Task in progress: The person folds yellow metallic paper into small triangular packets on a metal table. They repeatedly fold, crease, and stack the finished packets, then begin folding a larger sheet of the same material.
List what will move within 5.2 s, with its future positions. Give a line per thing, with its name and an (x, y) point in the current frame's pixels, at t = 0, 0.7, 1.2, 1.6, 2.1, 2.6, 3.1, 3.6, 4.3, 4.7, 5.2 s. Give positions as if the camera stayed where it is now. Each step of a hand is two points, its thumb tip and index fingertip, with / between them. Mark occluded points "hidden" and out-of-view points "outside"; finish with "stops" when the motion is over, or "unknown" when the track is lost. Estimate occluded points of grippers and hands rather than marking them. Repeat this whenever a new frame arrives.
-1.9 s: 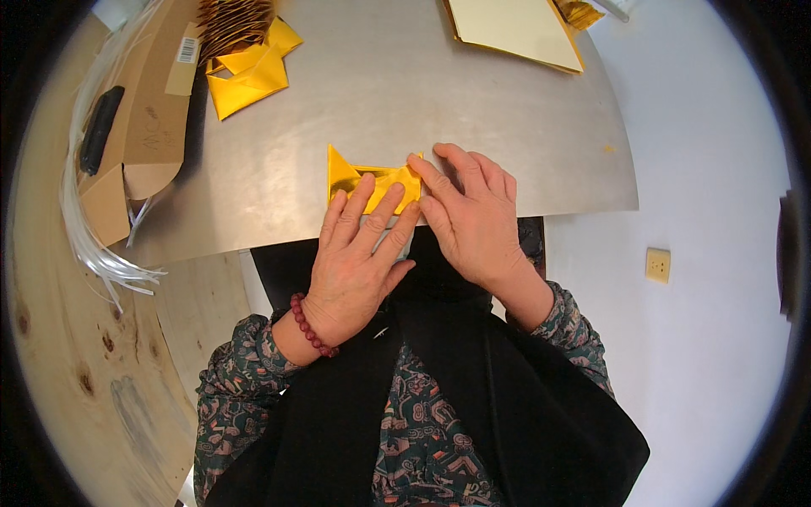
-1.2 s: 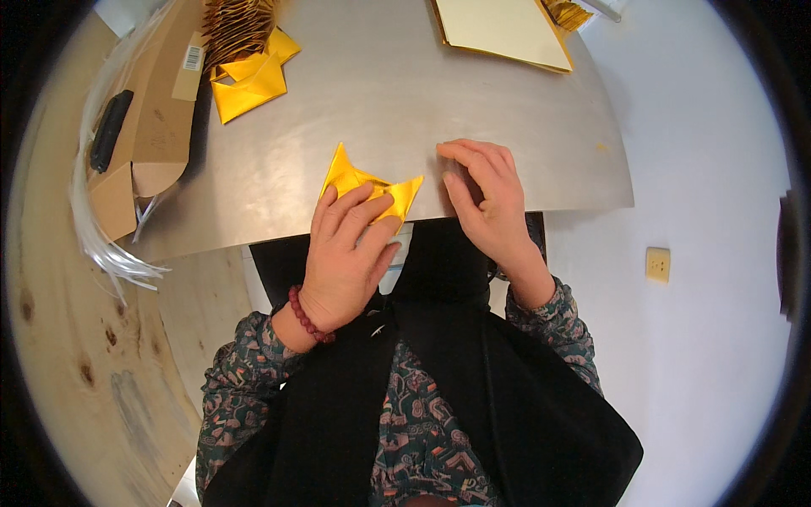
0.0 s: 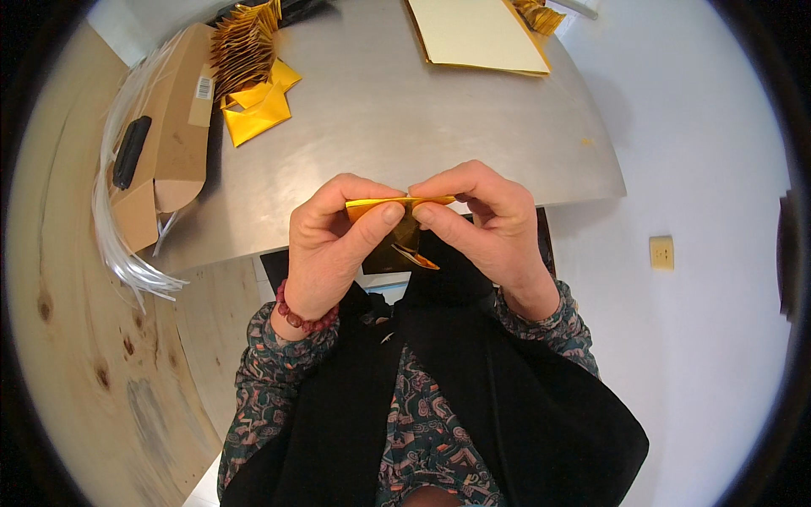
folded gold foil paper packet: (397, 231) (406, 245) (411, 256) (414, 269) (415, 273) (420, 237) (372, 165) (379, 165) stops
left hand: (393, 215)/(395, 196) (414, 230)/(412, 199) (412, 232)/(414, 216) (417, 236)/(417, 224) (408, 233)/(407, 234) (391, 239)/(394, 212) (385, 206)/(383, 176) (378, 222)/(380, 180) (385, 228)/(390, 181) (404, 236)/(411, 186) (404, 245)/(414, 186)
right hand: (415, 214)/(409, 192) (423, 218)/(425, 202) (429, 227)/(434, 219) (435, 219)/(440, 225) (429, 216)/(436, 224) (444, 209)/(442, 206) (453, 181)/(453, 155) (403, 235)/(396, 186) (419, 238)/(402, 192) (431, 227)/(420, 181) (418, 210)/(416, 168)

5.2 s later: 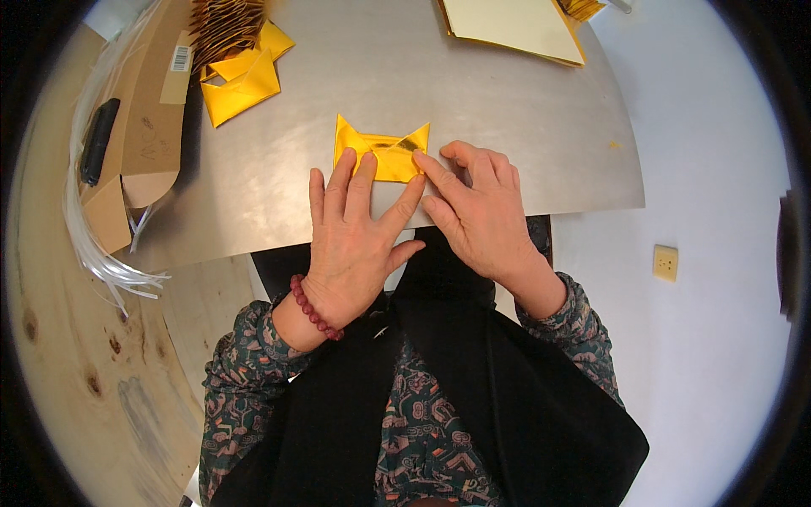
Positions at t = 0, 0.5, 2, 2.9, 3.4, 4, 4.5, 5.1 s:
folded gold foil paper packet: (381, 156) (381, 157) (387, 164) (386, 163) (387, 166) (390, 166) (390, 164) (376, 208)
left hand: (406, 241)/(422, 179) (403, 241)/(421, 179) (376, 237)/(365, 161) (400, 243)/(399, 179) (421, 248)/(421, 189) (417, 261)/(429, 193) (417, 256)/(430, 194) (377, 233)/(388, 212)
right hand: (425, 207)/(426, 158) (415, 210)/(417, 152) (434, 232)/(408, 181) (441, 229)/(411, 191) (454, 224)/(428, 194) (445, 212)/(429, 174) (450, 190)/(435, 152) (463, 188)/(457, 151)

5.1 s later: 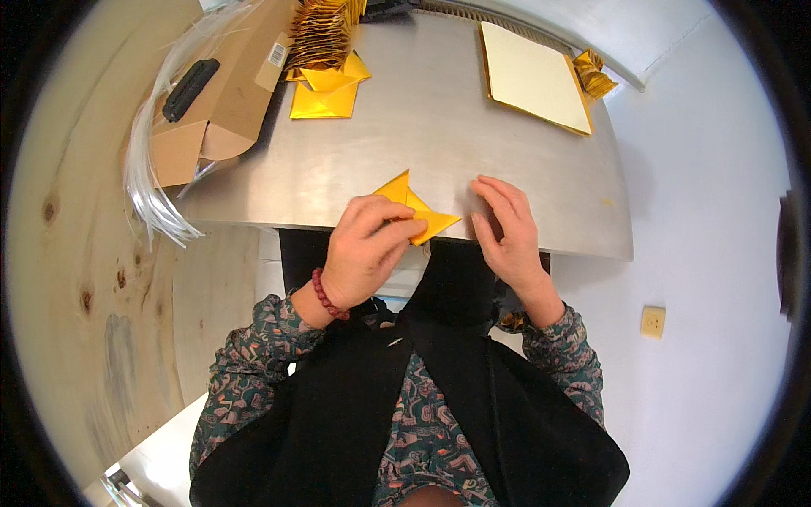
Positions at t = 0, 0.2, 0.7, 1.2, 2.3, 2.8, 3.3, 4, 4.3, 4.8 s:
folded gold foil paper packet: (408, 213) (383, 165) (400, 170) (383, 159) (335, 112) (327, 100) stops
left hand: (404, 234)/(418, 216) (346, 169)/(357, 151) (352, 170)/(363, 154) (338, 165)/(347, 141) (288, 135)/(290, 117) (283, 120)/(286, 101) (283, 122)/(292, 112) (284, 125)/(292, 115) (293, 123)/(294, 114) (285, 118)/(294, 110)
right hand: (477, 215)/(477, 183) (464, 211)/(462, 179) (441, 200)/(429, 181) (422, 180)/(417, 169) (368, 116)/(367, 124) (352, 93)/(357, 98) (349, 94)/(356, 101) (353, 97)/(360, 99) stops

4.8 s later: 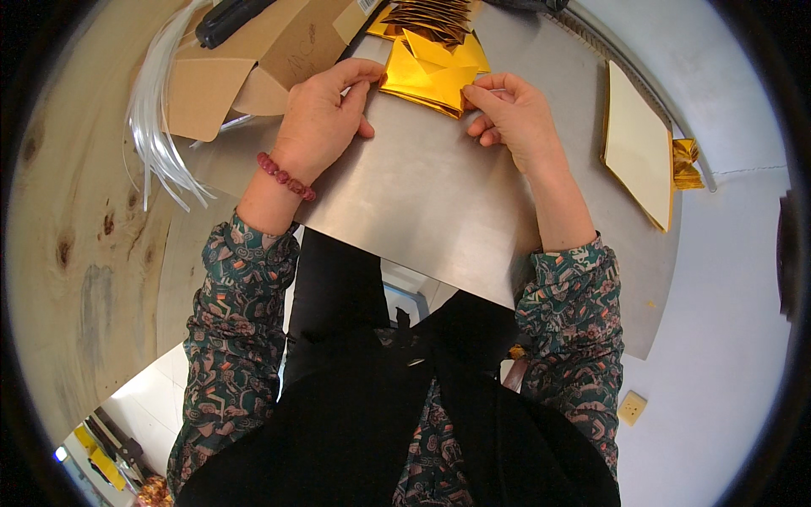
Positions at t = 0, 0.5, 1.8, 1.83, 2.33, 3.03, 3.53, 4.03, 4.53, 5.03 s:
folded gold foil paper packet: (427, 77) (428, 75) (429, 77) (429, 77) (432, 77) (427, 76) (425, 73) (424, 71) (479, 196) (491, 190)
left hand: (368, 81)/(380, 73) (366, 89)/(379, 74) (364, 89)/(381, 74) (365, 88)/(382, 73) (363, 91)/(383, 74) (361, 90)/(379, 72) (377, 87)/(379, 70) (380, 79)/(371, 64) (419, 193)/(436, 191) (442, 203)/(453, 177)
right hand: (464, 87)/(469, 86) (464, 90)/(467, 91) (464, 92)/(469, 92) (465, 93)/(470, 92) (467, 91)/(472, 91) (464, 91)/(469, 90) (460, 91)/(467, 90) (464, 93)/(466, 84) (528, 189)/(523, 157) (522, 175)/(516, 146)

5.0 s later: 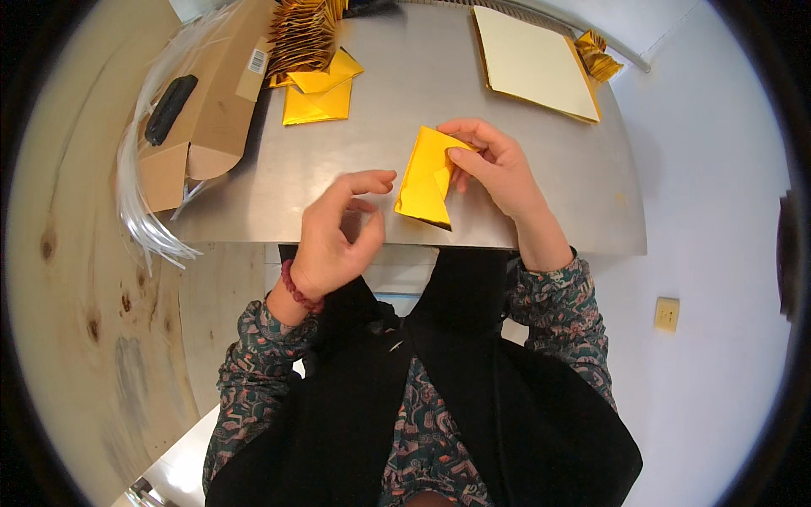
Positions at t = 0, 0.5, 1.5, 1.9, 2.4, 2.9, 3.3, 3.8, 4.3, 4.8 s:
folded gold foil paper packet: (427, 177) (420, 193) (437, 199) (437, 200) (430, 201) (428, 201) (429, 202) (430, 199) (426, 205) (424, 198)
left hand: (382, 205)/(381, 180) (395, 192)/(390, 162) (412, 204)/(418, 174) (412, 207)/(417, 178) (404, 207)/(411, 178) (412, 215)/(410, 180) (417, 215)/(410, 181) (416, 220)/(406, 182) (411, 229)/(402, 183) (405, 219)/(402, 180)
right hand: (447, 152)/(434, 130) (447, 180)/(439, 156) (439, 262)/(438, 225) (433, 241)/(446, 208) (428, 240)/(441, 215) (428, 246)/(442, 219) (444, 267)/(442, 228) (447, 278)/(431, 239) (445, 282)/(432, 242) (425, 284)/(420, 232)

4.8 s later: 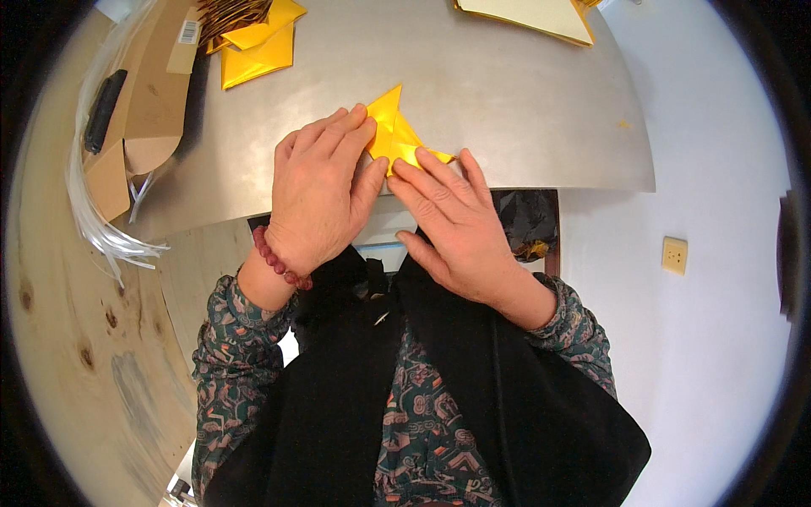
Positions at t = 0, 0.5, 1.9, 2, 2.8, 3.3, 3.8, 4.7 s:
left hand: (377, 165)/(369, 123) (367, 159)/(365, 122) (389, 179)/(356, 124) (388, 180)/(356, 125) (383, 180)/(356, 124) (397, 179)/(360, 128) (387, 180)/(356, 126) (381, 179)/(353, 125)
right hand: (410, 233)/(395, 176) (408, 239)/(387, 188) (431, 170)/(437, 149) (429, 168)/(436, 149) (428, 157)/(442, 154) (427, 159)/(446, 159) (424, 173)/(436, 144) (432, 214)/(413, 173)

